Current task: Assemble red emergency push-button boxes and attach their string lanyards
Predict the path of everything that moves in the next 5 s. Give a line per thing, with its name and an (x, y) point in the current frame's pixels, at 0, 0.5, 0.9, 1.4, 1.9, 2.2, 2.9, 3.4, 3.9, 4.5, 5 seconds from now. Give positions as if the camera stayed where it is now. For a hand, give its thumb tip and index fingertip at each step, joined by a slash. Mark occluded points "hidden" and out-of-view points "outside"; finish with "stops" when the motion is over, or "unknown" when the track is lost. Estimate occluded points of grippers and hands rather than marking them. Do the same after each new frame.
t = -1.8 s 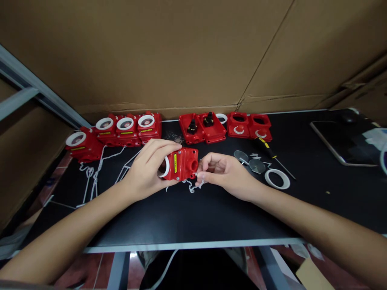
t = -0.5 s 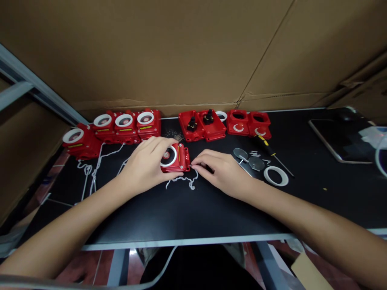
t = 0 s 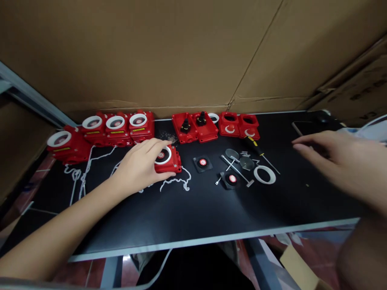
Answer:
red push-button box with white ring: (163, 160) (160, 160) (155, 161) (152, 159) (150, 157) (150, 156) (150, 157) (156, 163) stops
black and yellow screwdriver: (259, 151) (258, 148) (282, 123) (203, 152) (204, 152) (205, 152) (204, 156) (208, 160) stops
left hand: (171, 173)/(169, 144) (160, 175)/(162, 145) (157, 175)/(157, 152) (156, 177)/(151, 150) (155, 173)/(150, 146) (154, 174)/(149, 146) (157, 172)/(149, 146) (160, 178)/(155, 153) stops
right hand: (288, 147)/(285, 147) (243, 141)/(248, 131) (287, 94)/(280, 101) (219, 149)/(217, 147) (223, 147)/(220, 147) (223, 148)/(220, 147) (215, 163)/(218, 156) (218, 160)/(215, 159) (217, 161)/(221, 166) (217, 161)/(214, 163) (218, 162)/(219, 166)

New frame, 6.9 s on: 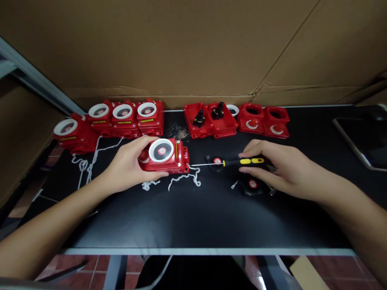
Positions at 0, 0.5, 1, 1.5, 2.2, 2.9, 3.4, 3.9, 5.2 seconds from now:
red push-button box with white ring: (164, 156) (163, 155) (163, 155) (164, 156) (161, 146) stops
black and yellow screwdriver: (229, 163) (229, 165) (229, 163) (228, 165) (226, 188) (204, 202) (199, 203) stops
white string lanyard: (189, 176) (189, 176) (189, 176) (189, 176) (189, 176) (189, 171) (190, 176) (187, 175) (186, 167)
small metal T-shaped hammer: (265, 180) (265, 180) (265, 180) (265, 180) (265, 180) (265, 180) (256, 172) (250, 166) (200, 191)
left hand: (169, 173)/(163, 144) (170, 174)/(162, 145) (171, 173)/(163, 144) (171, 173)/(164, 145) (163, 159)/(162, 131) (169, 184)/(169, 188) (170, 177)/(171, 181) (169, 171)/(171, 175) (187, 184)/(179, 180)
right hand: (242, 172)/(241, 163) (239, 171)/(236, 162) (239, 171)/(238, 163) (237, 171)/(237, 165) (240, 184)/(224, 181) (208, 203)/(213, 196) (231, 173)/(233, 173) (250, 169)/(259, 174) (212, 195)/(199, 195)

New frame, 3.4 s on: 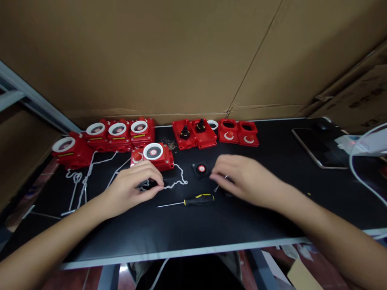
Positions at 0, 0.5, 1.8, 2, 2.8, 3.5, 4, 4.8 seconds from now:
white string lanyard: (178, 182) (174, 181) (172, 174) (171, 175) (173, 175) (172, 178) (171, 177) (176, 183)
small metal T-shaped hammer: (232, 174) (229, 171) (186, 191) (184, 194) (186, 192) (186, 198) (186, 198) (189, 185)
left hand: (161, 185)/(161, 188) (159, 179)/(161, 182) (174, 189)/(168, 185) (174, 189)/(167, 186) (176, 191)/(170, 186) (172, 196)/(180, 194) (174, 201)/(178, 194) (163, 190)/(175, 194)
right hand: (213, 178)/(216, 178) (231, 174)/(239, 178) (195, 196)/(185, 197) (193, 199)/(182, 200) (193, 197)/(187, 201) (191, 201)/(185, 203) (191, 202)/(188, 210) (196, 189)/(185, 187)

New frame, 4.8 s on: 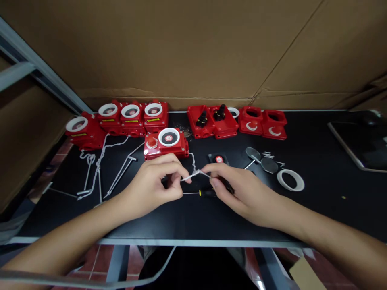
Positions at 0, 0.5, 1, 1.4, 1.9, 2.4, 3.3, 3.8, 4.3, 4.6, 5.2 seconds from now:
small metal T-shaped hammer: (207, 175) (203, 176) (207, 174) (206, 178) (205, 174) (206, 176) (208, 178) (214, 186) hidden hidden hidden
left hand: (177, 178)/(190, 184) (184, 180)/(188, 187) (196, 177)/(193, 177) (200, 183)/(196, 180) (195, 175)/(193, 175) (194, 178)/(197, 170) (195, 177)/(198, 171) (191, 175)/(195, 167) (191, 171)/(191, 168) (194, 172)/(188, 168) (198, 180)/(190, 173)
right hand: (213, 180)/(201, 177) (200, 177)/(193, 184) (197, 175)/(195, 180) (196, 180)/(197, 184) (195, 179)/(197, 177) (200, 170)/(196, 169) (189, 183)/(199, 169) (194, 176)/(197, 167) (193, 177)/(194, 176) (193, 178)/(193, 177) (193, 175)/(195, 175)

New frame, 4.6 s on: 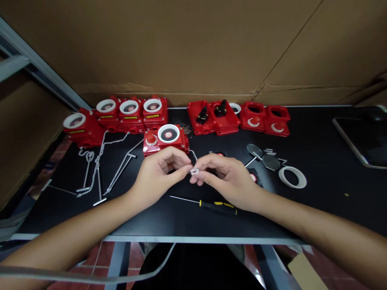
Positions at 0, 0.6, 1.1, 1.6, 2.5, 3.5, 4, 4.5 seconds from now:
left hand: (194, 169)/(188, 166) (198, 178)/(190, 170) (197, 175)/(189, 168) (195, 174)/(189, 170) (197, 180)/(193, 171) (198, 178)/(187, 170) (199, 180)/(186, 173) (200, 182)/(192, 173)
right hand: (193, 175)/(193, 174) (193, 172)/(196, 173) (192, 177)/(195, 174) (193, 177)/(195, 175) (195, 174)/(199, 174) (201, 170)/(201, 171) (201, 176)/(199, 182) (200, 174)/(200, 176)

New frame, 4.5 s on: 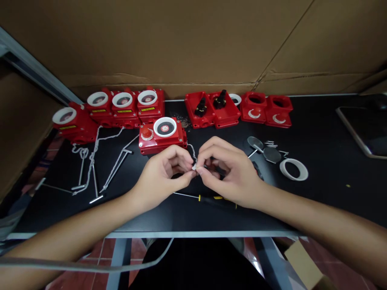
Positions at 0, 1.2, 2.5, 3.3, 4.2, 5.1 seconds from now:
red push-button box with white ring: (163, 135) (163, 135) (183, 125) (178, 114) (172, 104) (172, 104)
white string lanyard: (194, 164) (194, 167) (183, 169) hidden hidden hidden
left hand: (198, 177)/(190, 167) (178, 181)/(180, 178) (165, 111)/(191, 111) (172, 120)/(187, 109) (105, 96)/(123, 100) (163, 146)/(163, 153)
right hand: (198, 169)/(199, 171) (206, 163)/(211, 163) (199, 169)/(187, 169) (170, 149)/(170, 151) (129, 145)/(120, 145) (294, 105)/(272, 108)

